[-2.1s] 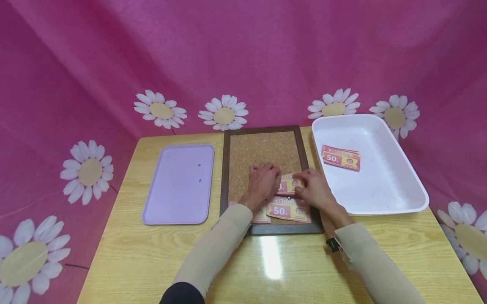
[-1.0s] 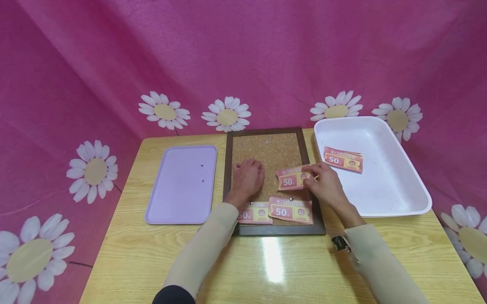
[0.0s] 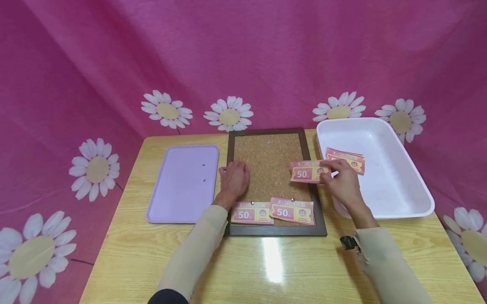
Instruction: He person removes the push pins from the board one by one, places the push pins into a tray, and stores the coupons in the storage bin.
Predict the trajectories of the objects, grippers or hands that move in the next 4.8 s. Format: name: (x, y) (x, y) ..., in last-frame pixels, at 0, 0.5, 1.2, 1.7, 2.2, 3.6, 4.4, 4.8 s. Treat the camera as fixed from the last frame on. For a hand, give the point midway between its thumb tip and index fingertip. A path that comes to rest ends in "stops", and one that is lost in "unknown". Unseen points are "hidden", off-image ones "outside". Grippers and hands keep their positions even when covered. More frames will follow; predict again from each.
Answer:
pink and yellow 50 coupon: (310, 172) (315, 171) (324, 169) (333, 167) (339, 166) (346, 177) stops
left hand: (250, 169) (238, 167) (225, 168) (213, 171) (208, 174) (206, 177) (206, 172) (205, 167)
right hand: (321, 167) (327, 167) (336, 166) (347, 165) (354, 166) (355, 178) (355, 182) (354, 179)

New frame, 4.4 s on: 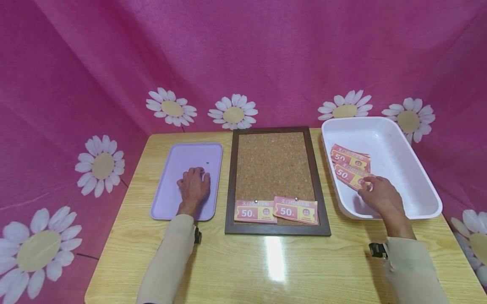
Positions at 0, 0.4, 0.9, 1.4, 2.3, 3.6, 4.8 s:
left hand: (210, 170) (209, 165) (218, 167) (227, 168) (239, 173) (252, 189) (258, 198)
right hand: (361, 183) (359, 179) (346, 178) (341, 174) (323, 175) (293, 190) (273, 203)

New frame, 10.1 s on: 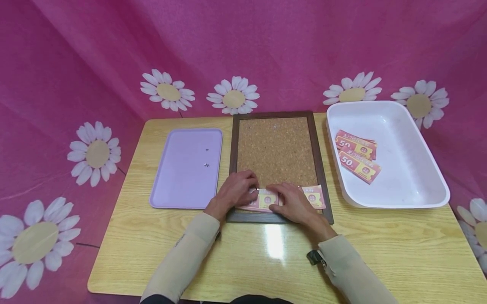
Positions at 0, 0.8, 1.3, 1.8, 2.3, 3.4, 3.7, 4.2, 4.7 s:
pink and yellow 50 coupon: (260, 200) (260, 200) (260, 200) (260, 200) (260, 198) (278, 181) (287, 177) (302, 173) (316, 169)
left hand: (260, 188) (260, 188) (260, 188) (259, 187) (257, 184) (253, 180) (251, 180) (248, 178) (241, 174)
right hand: (270, 195) (270, 195) (271, 194) (271, 195) (272, 195) (293, 182) (302, 178) (317, 173) (332, 171)

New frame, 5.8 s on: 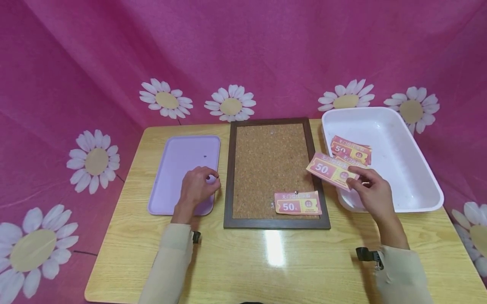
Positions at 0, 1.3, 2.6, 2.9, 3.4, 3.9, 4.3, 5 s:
pink and yellow 50 coupon: (332, 171) (358, 161) (355, 172) (356, 173) stops
left hand: (221, 177) (200, 181) (199, 184) (199, 184) (199, 184) (200, 185) (200, 183) (211, 174)
right hand: (347, 172) (372, 167) (365, 174) (364, 177) (361, 181) (358, 185) (362, 179) (355, 170)

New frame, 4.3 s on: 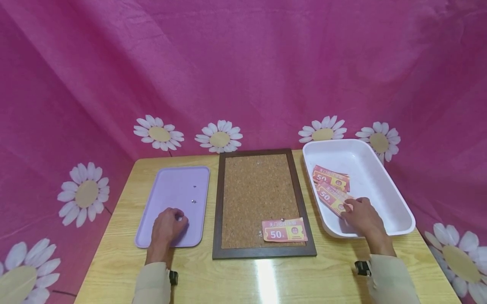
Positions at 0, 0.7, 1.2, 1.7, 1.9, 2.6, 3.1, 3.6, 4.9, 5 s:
left hand: (189, 214) (200, 204) (208, 206) (221, 210) (228, 212) (240, 213) (250, 214) (262, 216) (282, 218) (283, 218)
right hand: (343, 205) (335, 197) (329, 200) (323, 204) (321, 206) (317, 211) (312, 214) (305, 219) (297, 226) (297, 226)

